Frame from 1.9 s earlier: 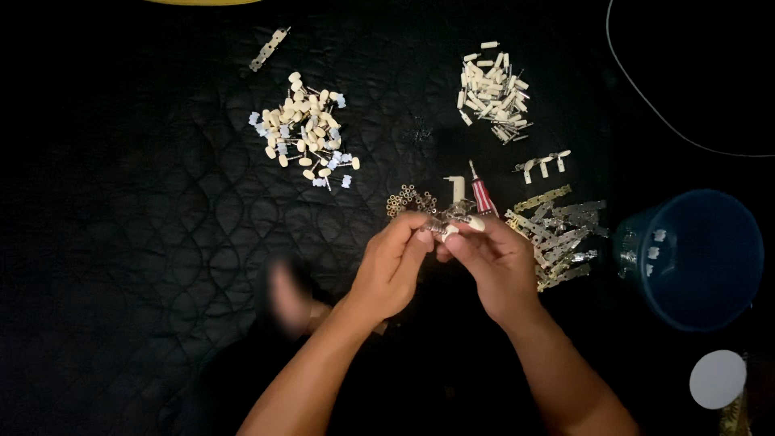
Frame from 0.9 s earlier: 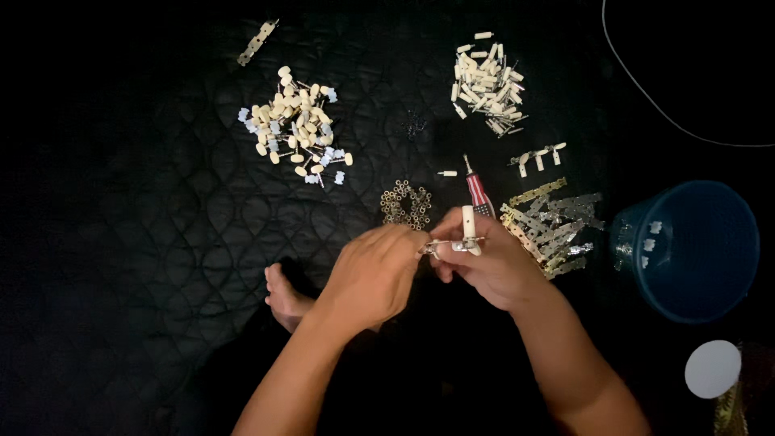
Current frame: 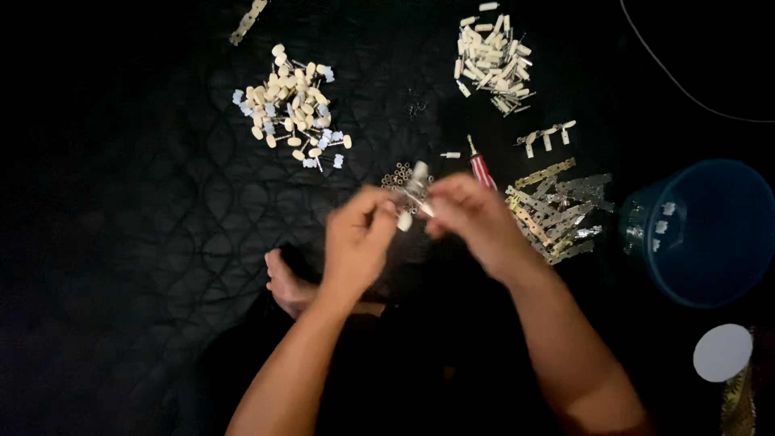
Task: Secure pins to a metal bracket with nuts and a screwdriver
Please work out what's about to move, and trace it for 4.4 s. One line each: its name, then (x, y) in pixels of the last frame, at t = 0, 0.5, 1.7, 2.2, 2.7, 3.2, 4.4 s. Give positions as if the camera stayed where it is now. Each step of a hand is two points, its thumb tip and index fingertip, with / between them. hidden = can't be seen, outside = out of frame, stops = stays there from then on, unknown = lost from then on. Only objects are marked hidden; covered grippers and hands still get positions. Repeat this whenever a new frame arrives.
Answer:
metal bracket with cream tuning pegs: (412, 199) (252, 144) (366, 149) (381, 157) (373, 159) (363, 154) (320, 135)
left hand: (389, 201)/(402, 208) (257, 162)/(268, 171) (343, 168)/(345, 158) (354, 172)/(363, 156) (353, 176)/(371, 158) (349, 174)/(370, 161) (309, 163)/(316, 130)
right hand: (430, 205)/(433, 199) (441, 177)/(440, 158) (386, 177)/(387, 148) (374, 181)/(376, 170) (374, 178)/(381, 167) (381, 160)/(382, 148) (391, 156)/(393, 152)

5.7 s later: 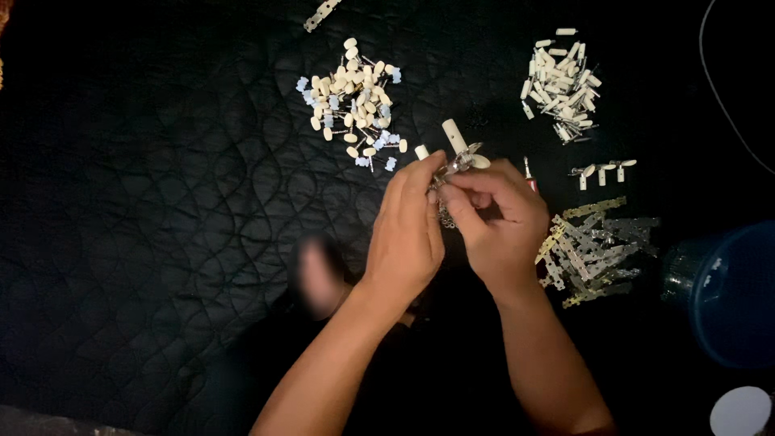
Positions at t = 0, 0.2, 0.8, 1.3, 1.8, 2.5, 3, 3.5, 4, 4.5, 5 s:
metal bracket with cream tuning pegs: (454, 167) (460, 168) (472, 184) (447, 156) (442, 156) (455, 162) (469, 174) (489, 203) (492, 196) (487, 195) (480, 197)
cream cylindrical pin: (423, 154) (427, 156) (443, 165) (422, 154) (423, 154) (424, 153) (432, 159) (460, 174) (462, 172) (463, 169) (461, 176)
left hand: (432, 190)/(438, 151) (432, 193)/(441, 154) (447, 202)/(460, 168) (428, 190)/(431, 153) (423, 183)/(426, 147) (430, 189)/(440, 155) (438, 194)/(451, 161) (457, 210)/(476, 178) (459, 210)/(481, 167) (455, 208)/(478, 167) (453, 210)/(465, 192)
right hand: (443, 185)/(450, 177) (444, 185)/(468, 180) (450, 198)/(455, 162) (436, 180)/(472, 178) (451, 184)/(452, 178) (444, 189)/(435, 184) (453, 191)/(473, 188) (458, 214)/(500, 139) (463, 216)/(479, 155) (456, 218)/(481, 155) (454, 220)/(475, 177)

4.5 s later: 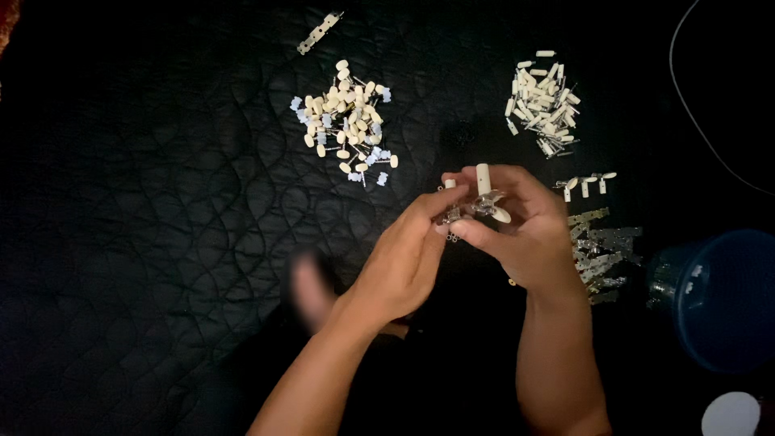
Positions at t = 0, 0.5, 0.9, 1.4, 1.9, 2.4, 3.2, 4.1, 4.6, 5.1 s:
metal bracket with cream tuning pegs: (472, 208) (466, 211) (442, 198) (436, 200) (438, 203) (444, 212) (312, 139) (338, 139) (361, 139) (409, 167)
left hand: (443, 221)/(463, 183) (441, 223)/(453, 206) (421, 208)/(435, 192) (416, 206)/(422, 197) (416, 212)/(425, 202) (422, 222)/(434, 208) (312, 161)/(319, 143) (329, 162)/(337, 144) (358, 178)/(361, 145) (406, 201)/(410, 171)
right hand: (445, 231)/(466, 171) (443, 233)/(461, 191) (457, 217)/(457, 197) (449, 210)/(449, 196) (452, 213)/(449, 197) (456, 223)/(453, 208) (442, 184)/(447, 163) (460, 153)/(467, 145) (477, 159)/(479, 157) (510, 206)/(515, 195)

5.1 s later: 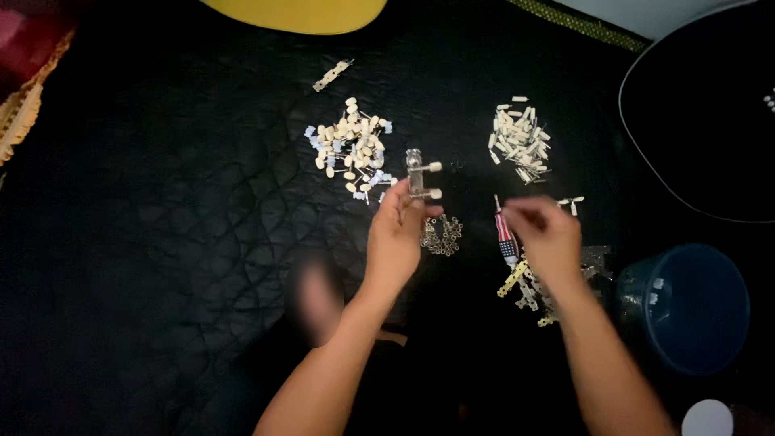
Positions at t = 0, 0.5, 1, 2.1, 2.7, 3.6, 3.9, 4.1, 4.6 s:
metal bracket with cream tuning pegs: (415, 177) (465, 211) (477, 218) (482, 231) (477, 221) (483, 230) (478, 231) (475, 229) (469, 225)
left hand: (413, 205)/(416, 181) (453, 234)/(456, 212) (466, 237)/(473, 214) (467, 243)/(485, 225) (466, 243)/(473, 219) (483, 249)/(487, 221) (477, 249)/(481, 222) (471, 249)/(474, 221) (465, 245)/(469, 222)
right hand: (499, 214)/(503, 205) (481, 237)/(476, 230) (480, 236)/(481, 232) (478, 240)/(487, 235) (475, 242)/(478, 231) (476, 247)/(481, 221) (471, 243)/(474, 220) (470, 241)/(467, 219) (495, 221)/(471, 205)

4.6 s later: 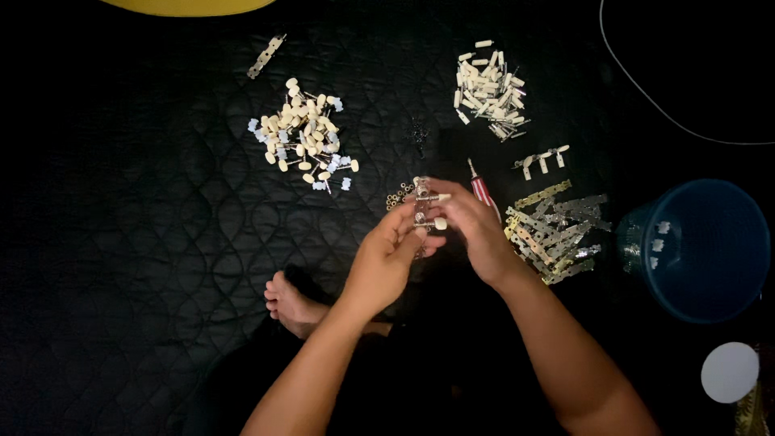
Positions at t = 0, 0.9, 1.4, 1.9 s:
metal bracket with cream tuning pegs: (421, 207) (356, 181) (374, 177) (375, 177)
flag-patterned screwdriver: (481, 191) (469, 181) (414, 228) (414, 227)
left hand: (421, 230)/(424, 203) (362, 198)/(360, 173) (372, 201)/(374, 176) (374, 203)/(376, 177)
right hand: (443, 201)/(423, 183) (483, 189)/(485, 170) (429, 248)/(428, 226) (432, 245)/(428, 225)

